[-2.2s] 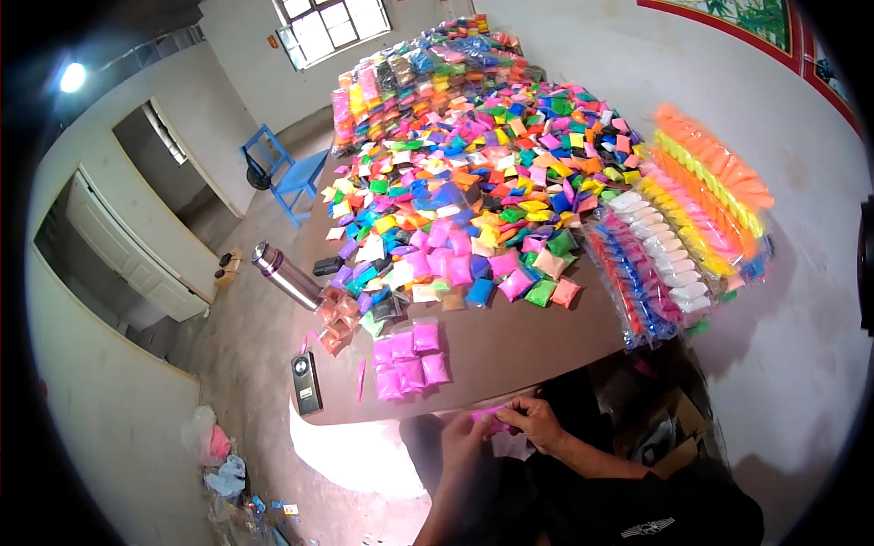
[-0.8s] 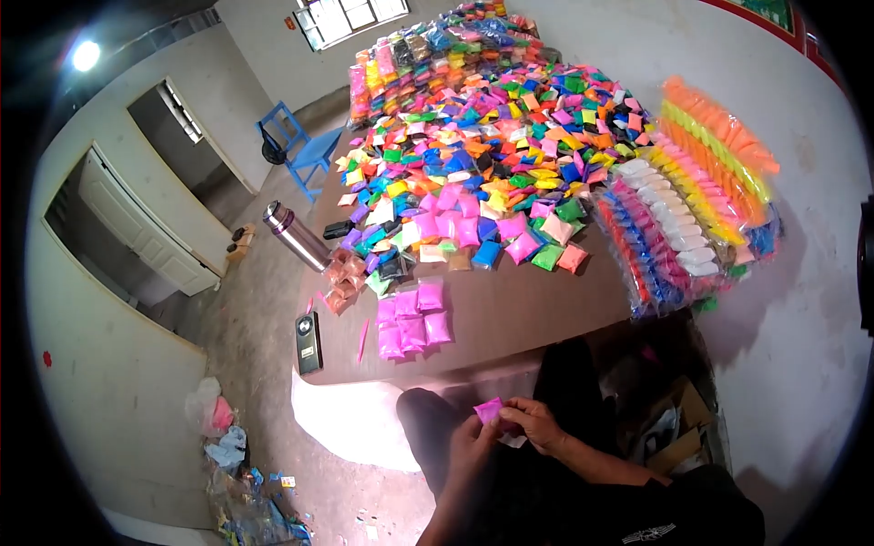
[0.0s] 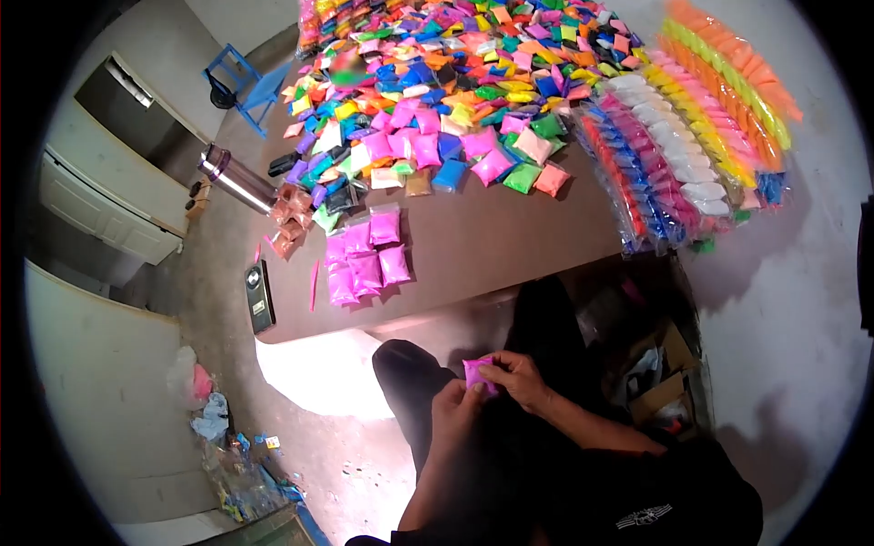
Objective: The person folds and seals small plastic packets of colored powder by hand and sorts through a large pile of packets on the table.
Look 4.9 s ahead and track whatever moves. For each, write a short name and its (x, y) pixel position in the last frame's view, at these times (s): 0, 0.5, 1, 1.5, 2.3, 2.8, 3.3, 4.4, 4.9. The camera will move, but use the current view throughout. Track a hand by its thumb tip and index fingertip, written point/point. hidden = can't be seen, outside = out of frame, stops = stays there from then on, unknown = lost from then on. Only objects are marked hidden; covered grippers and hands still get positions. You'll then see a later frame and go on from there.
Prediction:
small pink powder packet: (479, 375) (463, 380) (462, 393) (466, 396) (462, 390) (458, 391) (462, 387) (470, 386) (473, 387)
left hand: (479, 385)/(482, 391) (461, 384)/(465, 383) (457, 388)/(459, 384) (460, 389)/(462, 387) (452, 383)/(451, 378) (461, 388)/(462, 385) (456, 384)/(462, 382) (468, 384)/(468, 382) (474, 383)/(473, 379)
right hand: (483, 368)/(477, 366) (472, 379)/(468, 375) (469, 388)/(466, 384) (470, 390)/(468, 384) (473, 397)/(472, 394) (473, 394)/(471, 391) (476, 390)/(476, 388) (483, 383)/(486, 381) (486, 383)/(486, 381)

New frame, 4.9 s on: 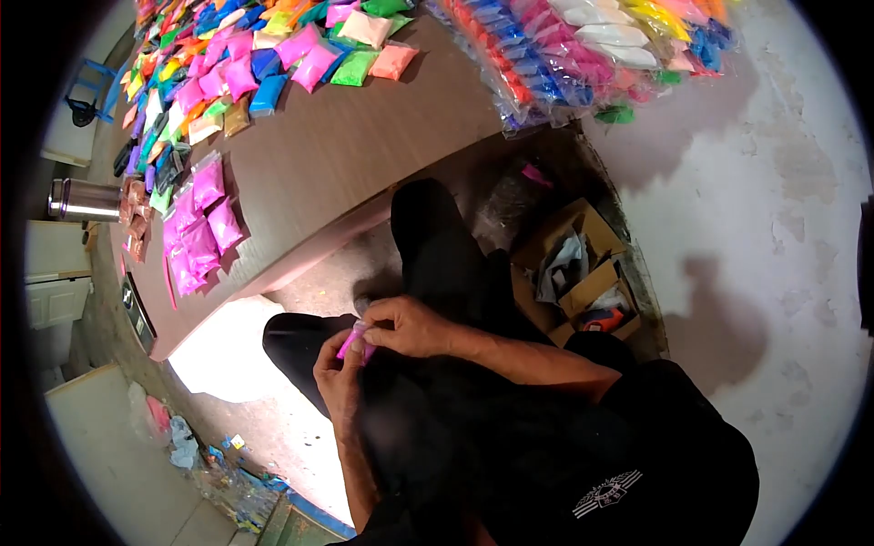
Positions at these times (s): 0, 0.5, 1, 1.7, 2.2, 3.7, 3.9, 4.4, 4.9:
small pink powder packet: (355, 343) (352, 331) (355, 330) (355, 341) (346, 350) (342, 348) (345, 348) (344, 354) (340, 354)
left hand: (353, 338)/(354, 331) (346, 333)/(351, 329) (349, 337)/(354, 331) (351, 347)/(355, 340) (351, 355)/(353, 346) (329, 353)/(338, 348) (328, 353)/(338, 350) (331, 354)/(339, 349) (341, 354)/(347, 351)
right hand: (368, 335)/(368, 330) (363, 326)/(363, 321) (362, 318)/(364, 314) (358, 326)/(356, 323) (353, 341)/(353, 337) stops

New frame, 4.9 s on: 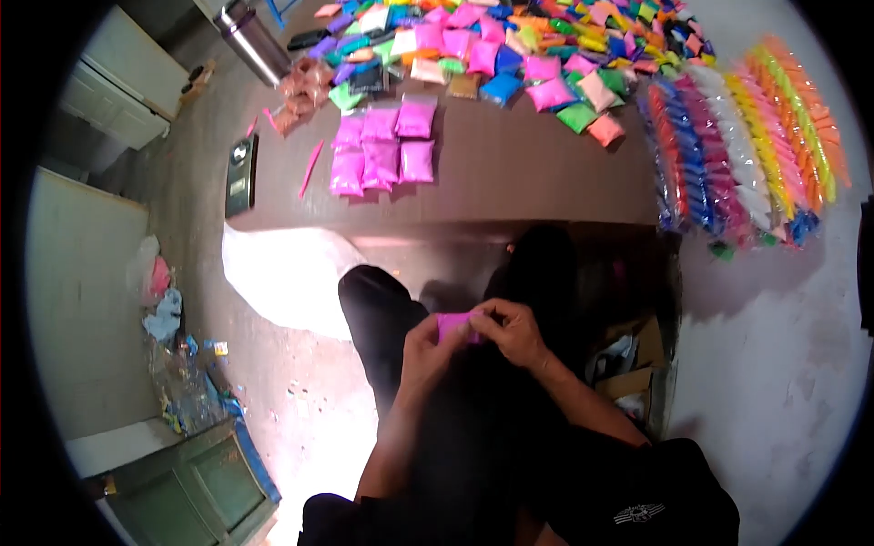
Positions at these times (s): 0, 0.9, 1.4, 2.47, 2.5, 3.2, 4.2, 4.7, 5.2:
small pink powder packet: (456, 326) (459, 317) (459, 318) (458, 325) (458, 326) (463, 331) (457, 328) (456, 345) (464, 359)
left hand: (465, 326)/(465, 327) (450, 326)/(455, 326) (462, 328)/(460, 324) (460, 326)/(460, 322) (461, 327)/(461, 323) (462, 329)/(463, 324) (455, 329)/(454, 323) (455, 337)/(459, 333) (457, 350)/(461, 352)
right hand: (474, 321)/(472, 318) (472, 321)/(467, 316) (471, 325)/(466, 318) (468, 328)/(465, 323) (469, 328)/(465, 323) (470, 332)/(467, 324) (470, 339)/(466, 325) (471, 346)/(466, 334) (477, 355)/(471, 344)

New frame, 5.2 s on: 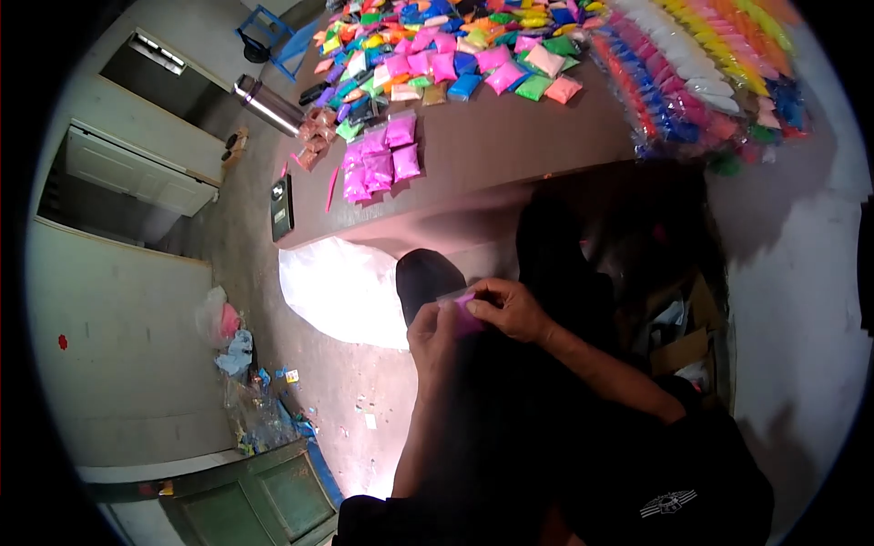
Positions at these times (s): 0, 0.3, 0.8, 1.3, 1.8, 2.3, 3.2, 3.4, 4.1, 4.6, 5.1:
small pink powder packet: (462, 313) (470, 325) (474, 328) (485, 320) (476, 322) (461, 311) (464, 314) (465, 314) (469, 324) (468, 328) (472, 333)
left hand: (450, 302)/(459, 307) (467, 317)/(469, 315) (458, 329)/(464, 326) (481, 323)/(486, 323) (470, 326)/(478, 331) (467, 327)/(470, 324) (465, 329)/(470, 326) (461, 326)/(468, 326) (461, 328)/(468, 329) (457, 327)/(464, 327) (457, 326)/(463, 335)
right hand: (472, 307)/(469, 300) (478, 314)/(475, 305) (477, 310)/(474, 307) (492, 300)/(487, 298) (478, 309)/(474, 307) (472, 308)/(467, 307) (471, 312)/(464, 309) stops

